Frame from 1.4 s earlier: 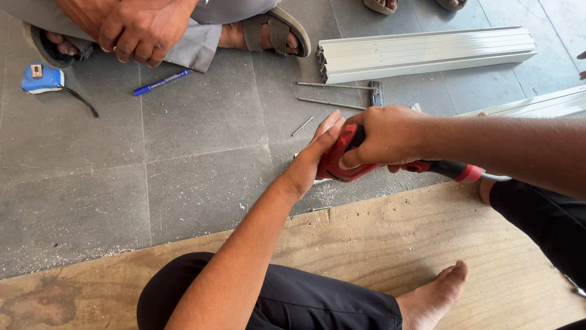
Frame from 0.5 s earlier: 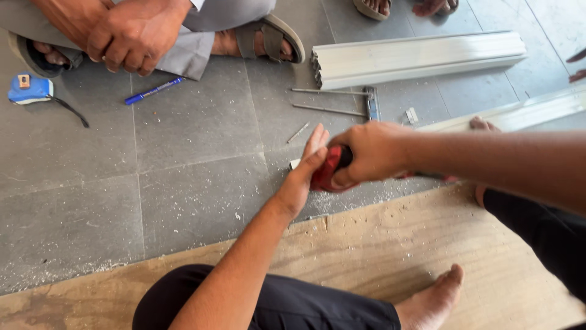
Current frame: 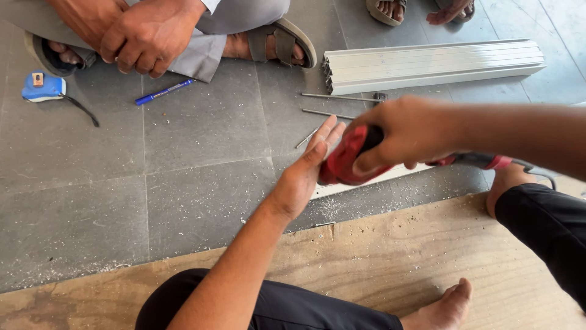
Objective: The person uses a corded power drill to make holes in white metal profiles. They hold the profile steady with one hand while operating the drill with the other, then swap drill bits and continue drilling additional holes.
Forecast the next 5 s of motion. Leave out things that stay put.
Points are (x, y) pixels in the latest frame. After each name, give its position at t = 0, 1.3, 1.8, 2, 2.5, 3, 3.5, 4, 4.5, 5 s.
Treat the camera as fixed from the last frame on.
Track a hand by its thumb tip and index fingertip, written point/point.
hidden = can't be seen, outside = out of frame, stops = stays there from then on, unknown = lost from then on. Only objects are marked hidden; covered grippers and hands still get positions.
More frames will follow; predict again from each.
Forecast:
red and black corded power drill: (371, 156) (371, 157) (370, 159) (365, 161) (356, 160) (357, 160) (348, 162) (347, 158) (347, 159) (342, 163)
left hand: (320, 141)/(333, 120) (343, 169)/(346, 143) (341, 168)/(346, 145) (334, 168)/(342, 146) (328, 169)/(336, 145) (329, 169)/(336, 146) (297, 180)/(293, 151) (299, 184)/(297, 167) (301, 183)/(294, 172) (298, 183)/(297, 182)
right hand: (357, 172)/(355, 148) (350, 165)/(359, 144) (347, 166)/(358, 148) (339, 169)/(354, 157) (331, 168)/(347, 151) (335, 170)/(344, 149) (338, 178)/(336, 145) (336, 173)/(337, 147) (341, 175)/(336, 145) (343, 185)/(332, 150)

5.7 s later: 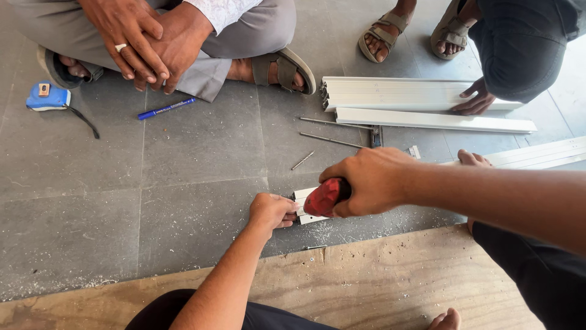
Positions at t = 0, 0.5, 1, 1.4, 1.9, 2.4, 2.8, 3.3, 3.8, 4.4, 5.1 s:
red and black corded power drill: (337, 197) (355, 181) (362, 181) (358, 184) (363, 181) (348, 189) (340, 192) (342, 189) (339, 189) (338, 191) (334, 191)
right hand: (336, 219)/(327, 184) (352, 198)/(340, 163) (356, 192)/(353, 161) (353, 194)/(351, 164) (350, 185)/(358, 165) (332, 197)/(342, 177) (329, 207)/(333, 174) (332, 206)/(335, 172) (335, 207)/(334, 173) (334, 211)/(334, 172) (333, 214)/(330, 172)

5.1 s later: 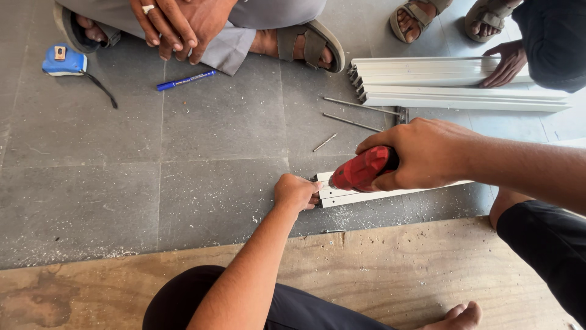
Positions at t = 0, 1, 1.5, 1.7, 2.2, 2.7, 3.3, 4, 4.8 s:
red and black corded power drill: (372, 171) (365, 167) (393, 153) (403, 152) (398, 155) (396, 153) (394, 159) (379, 155) (369, 161)
right hand: (371, 193)/(366, 151) (373, 194)/(351, 156) (393, 172)/(379, 135) (401, 166)/(392, 132) (393, 167)/(391, 137) (392, 166)/(389, 135) (383, 164)/(387, 143) (371, 167)/(372, 138) (367, 182)/(361, 145)

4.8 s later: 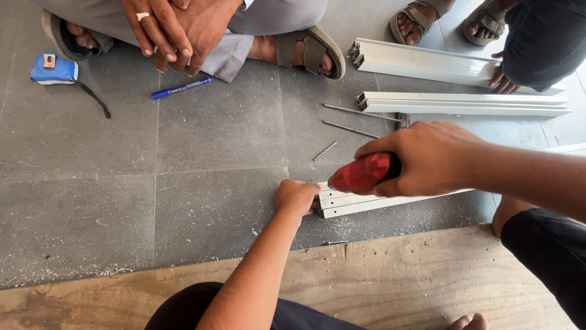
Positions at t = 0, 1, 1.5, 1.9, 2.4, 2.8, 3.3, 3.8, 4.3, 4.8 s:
red and black corded power drill: (371, 174) (406, 153) (406, 168) (397, 176) (393, 176) (372, 171) (359, 175) stops
left hand: (318, 187)/(315, 189) (322, 181)/(314, 192) (319, 184)/(309, 191) (312, 185)/(313, 184) (316, 189)/(315, 186) (312, 190)/(314, 187) (309, 181)/(316, 175) (341, 197)/(341, 156) stops
right hand: (370, 197)/(362, 157) (402, 169)/(400, 133) (400, 182)/(398, 149) (391, 188)/(388, 154) (386, 188)/(383, 155) (368, 188)/(360, 152) (348, 191)/(347, 160) (343, 194)/(347, 164) stops

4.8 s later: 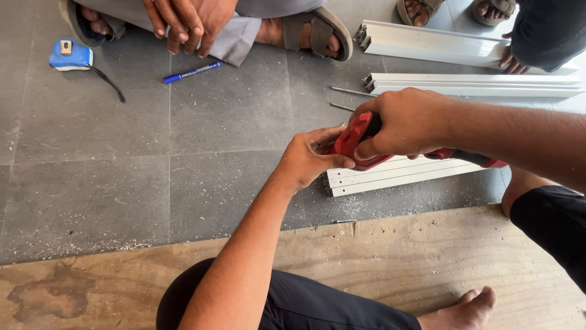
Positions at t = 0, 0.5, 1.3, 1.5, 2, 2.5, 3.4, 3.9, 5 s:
red and black corded power drill: (371, 143) (370, 143) (369, 144) (367, 143) (363, 141) (362, 143) (389, 152) (387, 148) (374, 147)
left hand: (351, 167)/(348, 130) (352, 166)/(348, 129) (352, 167)/(350, 132) (352, 167)/(350, 130) (352, 167)/(347, 131) (354, 168)/(350, 133) (371, 176)/(367, 137) (367, 174)/(364, 134) (349, 173)/(351, 133)
right hand: (355, 161)/(357, 135) (356, 160)/(356, 133) (359, 162)/(357, 130) (360, 163)/(357, 130) (360, 168)/(356, 133) (363, 166)/(358, 130) (383, 164)/(378, 130) (383, 162)/(376, 131) (358, 164)/(358, 136)

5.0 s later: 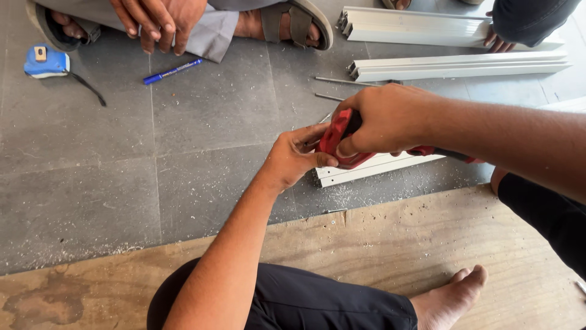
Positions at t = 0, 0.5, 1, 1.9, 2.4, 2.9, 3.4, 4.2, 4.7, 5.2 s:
red and black corded power drill: (357, 139) (350, 139) (352, 139) (352, 139) (347, 144) (365, 140) (378, 147) (383, 152) stops
left hand: (334, 167)/(335, 126) (334, 166)/(334, 125) (335, 164)/(334, 126) (337, 165)/(334, 127) (337, 168)/(331, 132) (354, 164)/(346, 125) (362, 173)/(358, 131) (363, 177)/(360, 138) stops
right hand: (339, 158)/(339, 129) (344, 159)/(343, 130) (346, 158)/(344, 128) (349, 162)/(343, 127) (348, 168)/(341, 132) (361, 159)/(357, 119) (374, 163)/(369, 128) (379, 165)/(371, 132) stops

